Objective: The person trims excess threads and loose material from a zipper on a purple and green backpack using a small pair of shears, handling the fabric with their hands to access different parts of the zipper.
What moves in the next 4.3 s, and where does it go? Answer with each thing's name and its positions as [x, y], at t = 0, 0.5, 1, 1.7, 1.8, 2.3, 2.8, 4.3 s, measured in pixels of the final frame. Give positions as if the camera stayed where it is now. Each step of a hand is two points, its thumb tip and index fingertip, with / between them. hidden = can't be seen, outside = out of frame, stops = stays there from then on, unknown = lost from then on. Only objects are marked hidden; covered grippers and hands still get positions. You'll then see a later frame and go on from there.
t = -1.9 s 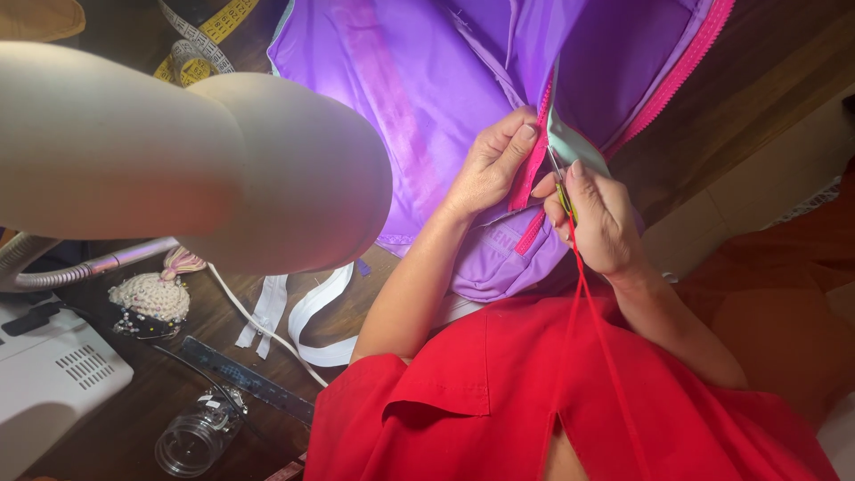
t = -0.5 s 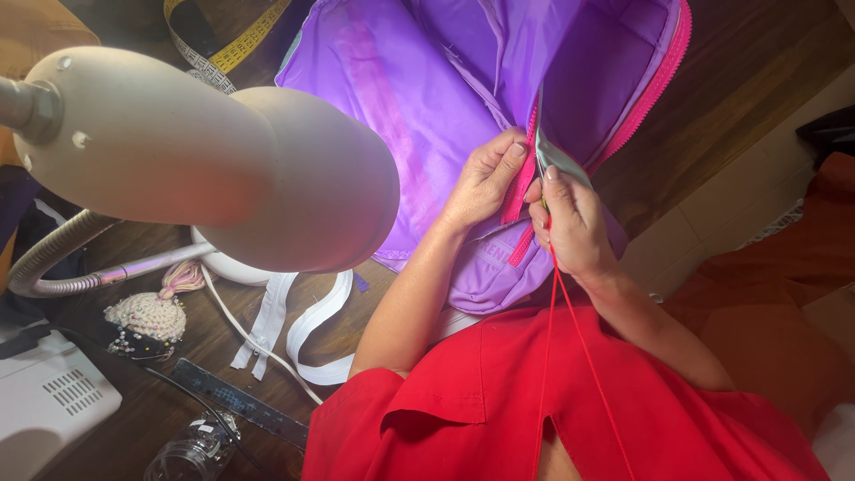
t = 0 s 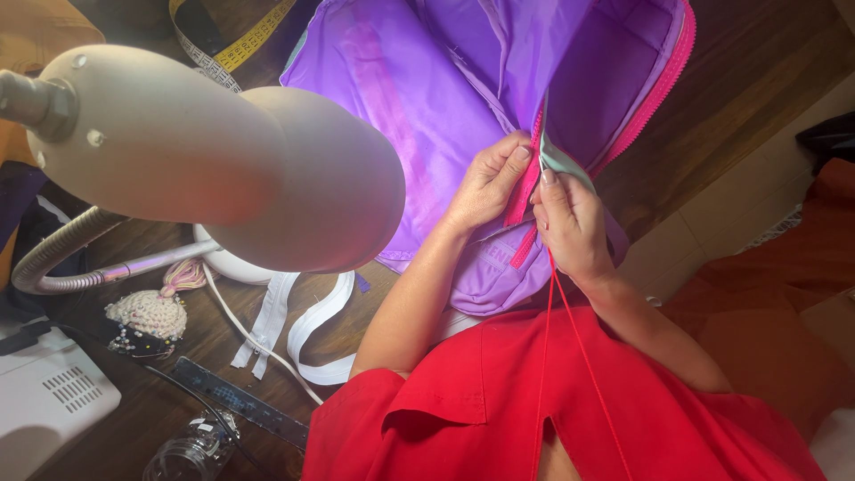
purple and green backpack: [492, 123] [490, 124] [491, 122] [490, 122] [489, 120] [490, 121] [492, 114] [509, 103]
small yellow thread shears: [544, 191] [550, 199] [551, 200] [552, 203] [554, 204] [552, 203] [557, 178] [601, 158]
right hand: [548, 172]/[531, 201] [554, 172]/[535, 203] [554, 167]/[533, 198] [555, 171]/[535, 204] [557, 173]/[536, 204] [554, 168]/[535, 201] [549, 168]/[565, 158] [586, 121]/[602, 98]

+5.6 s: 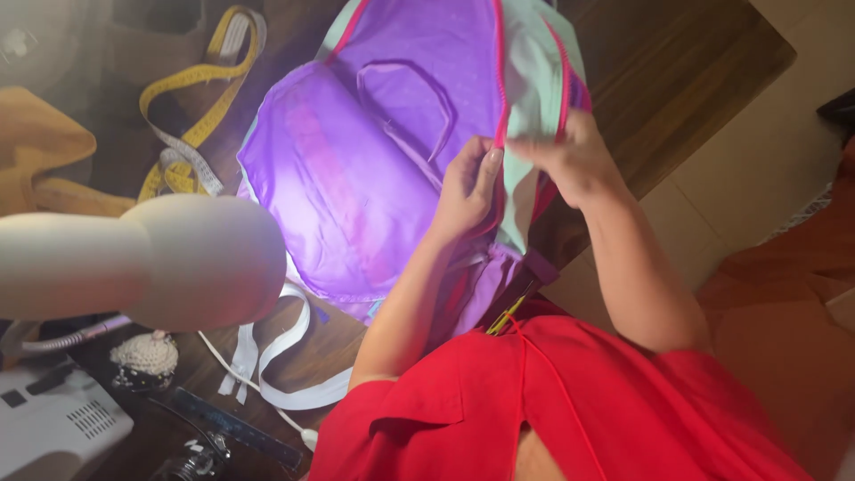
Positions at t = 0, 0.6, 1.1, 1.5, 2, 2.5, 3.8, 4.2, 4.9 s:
purple and green backpack: [421, 140] [409, 158] [409, 158] [401, 161] [398, 167] [394, 168] [391, 167] [392, 166] [403, 157]
small yellow thread shears: [505, 317] [505, 317] [505, 317] [461, 350] [540, 334] [508, 232] [498, 229] [500, 230] [516, 212]
left hand: [494, 151]/[504, 155] [488, 184]/[499, 197] [485, 192]/[504, 190] [492, 195]/[498, 188] [486, 186]/[488, 178] [482, 189]/[487, 191] [481, 190]/[490, 190] [482, 192]/[491, 193] [464, 209]/[457, 192]
right hand: [499, 147]/[504, 126] [531, 136]/[542, 137] [504, 209]/[520, 175] [478, 349]/[483, 334] [522, 343]/[521, 324] [518, 218]/[487, 222] [506, 203]/[484, 220] [510, 201]/[488, 225] [484, 197]/[496, 204]

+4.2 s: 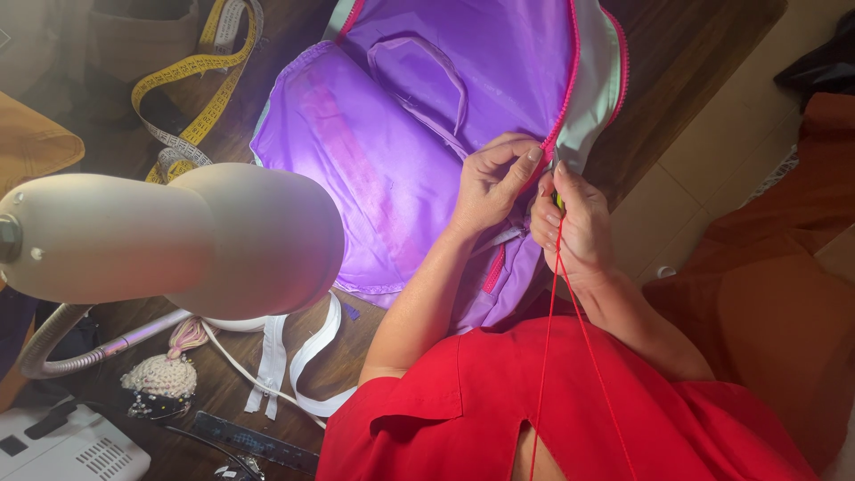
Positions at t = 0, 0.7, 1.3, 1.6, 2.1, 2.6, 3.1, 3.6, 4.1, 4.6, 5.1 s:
small yellow thread shears: [557, 192] [569, 174] [597, 165] [583, 202] [539, 209] [536, 208] [539, 200] [542, 196] [545, 196] [568, 210] [548, 190]
left hand: [539, 153]/[547, 154] [533, 168]/[517, 154] [519, 151]/[526, 172] [519, 147]/[525, 172] [524, 147]/[526, 172] [521, 145]/[522, 171] [523, 147]/[525, 171] [527, 147]/[531, 171] [524, 145]/[527, 171] [521, 143]/[524, 170] [511, 143]/[515, 154]
right hand: [563, 162]/[541, 190] [532, 163]/[545, 168] [570, 145]/[579, 169] [603, 201]/[550, 202] [548, 199]/[521, 216] [548, 194]/[520, 213] [549, 185]/[526, 205] [548, 177]/[532, 204] [550, 174]/[530, 202] [527, 201]/[557, 187] [524, 172]/[536, 167]

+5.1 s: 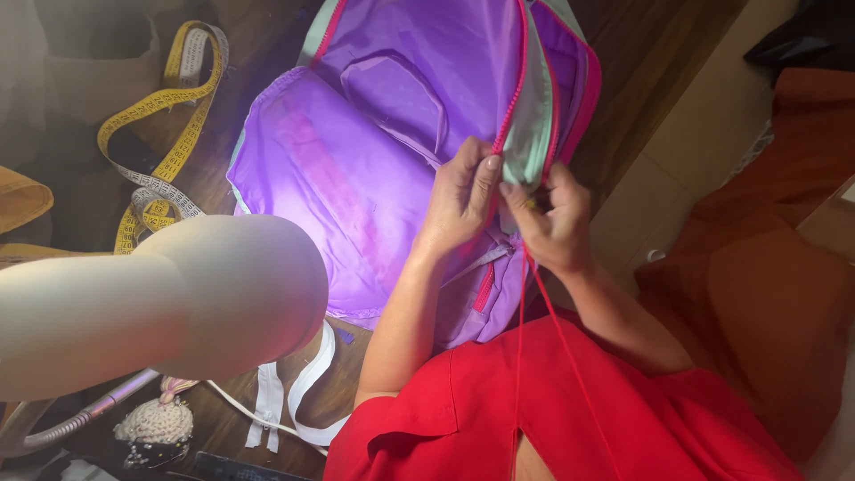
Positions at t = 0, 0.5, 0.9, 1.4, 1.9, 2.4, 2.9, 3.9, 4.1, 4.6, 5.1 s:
small yellow thread shears: [534, 202] [581, 178] [549, 196] [532, 186] [580, 172] [571, 186] [590, 181] [585, 185] [561, 200] [532, 200] [534, 206]
left hand: [493, 159]/[498, 168] [503, 161]/[504, 169] [511, 102]/[487, 115] [409, 147]/[431, 169] [513, 130]/[510, 139] [532, 160]/[519, 121] [531, 160]/[535, 142] [522, 180]/[523, 132] stops
right hand: [509, 185]/[520, 179] [558, 158]/[568, 157] [516, 183]/[518, 157] [505, 182]/[504, 187] [545, 156]/[551, 170] [525, 181]/[548, 177] [538, 160]/[551, 160] [549, 169]/[557, 166] [526, 194]/[543, 186] [519, 197]/[502, 218] [546, 177]/[508, 201]

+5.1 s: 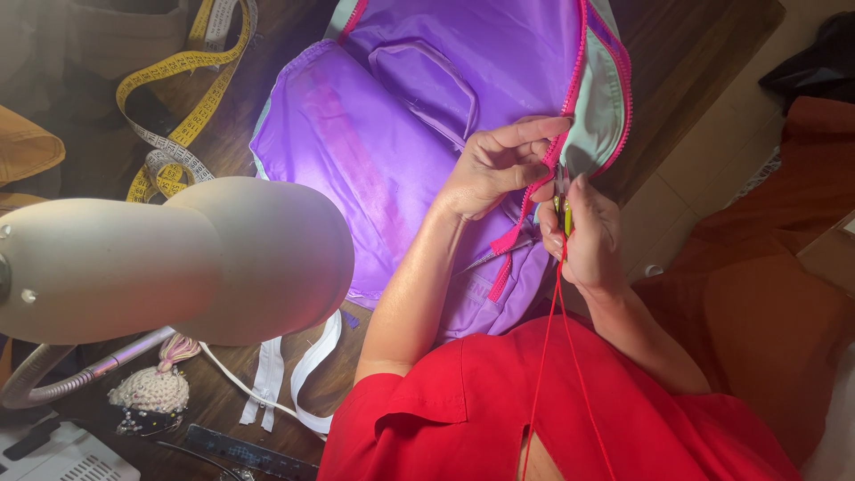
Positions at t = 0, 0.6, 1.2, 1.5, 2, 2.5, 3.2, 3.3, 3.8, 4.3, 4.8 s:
small yellow thread shears: [564, 204] [562, 199] [560, 203] [596, 196] [585, 190] [614, 172] [585, 188] [581, 191] [561, 202] stops
left hand: [554, 179]/[563, 125] [553, 176]/[560, 127] [569, 161]/[571, 147] [549, 161]/[551, 154] [553, 158]/[542, 162] [552, 166]/[541, 156] [537, 138]/[548, 149] [538, 138]/[549, 147] [540, 138]/[549, 148] [544, 144]/[549, 152] [544, 144]/[550, 154]
right hand: [579, 176]/[537, 198] [569, 170]/[543, 201] [567, 174]/[544, 207] [553, 180]/[609, 156] [540, 170]/[588, 143] [564, 170]/[573, 161] [577, 187]/[581, 182] [546, 199]/[526, 236] [572, 176]/[537, 201] [573, 172]/[540, 198] [564, 165]/[542, 198]

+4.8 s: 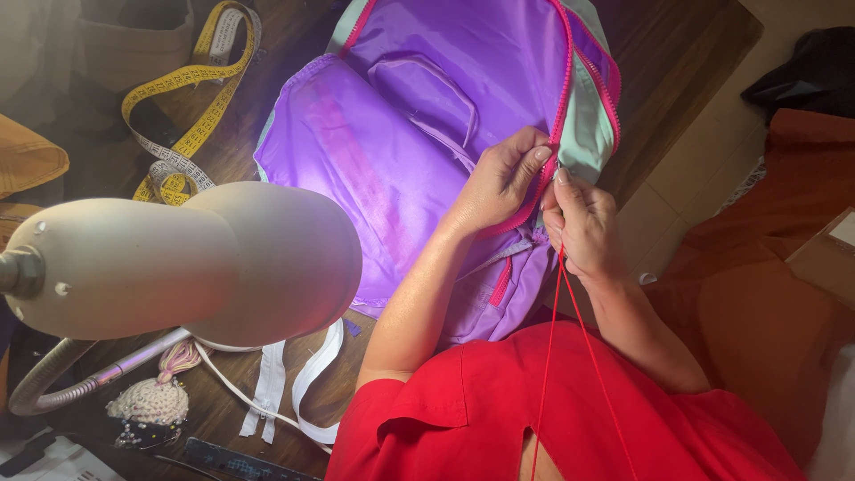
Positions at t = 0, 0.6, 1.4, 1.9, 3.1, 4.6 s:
small yellow thread shears: [561, 200] [564, 198] [567, 197] [569, 199] [604, 180] [552, 210]
left hand: [545, 149]/[551, 160] [546, 150]/[553, 162] [548, 151]/[553, 166] [548, 154]/[556, 167] [535, 170]/[524, 179] [527, 142]/[535, 161]
right hand: [564, 171]/[543, 203] [566, 165]/[544, 199] [569, 161]/[550, 198] [570, 162]/[549, 199] [555, 165]/[571, 172] [564, 170]/[523, 199]

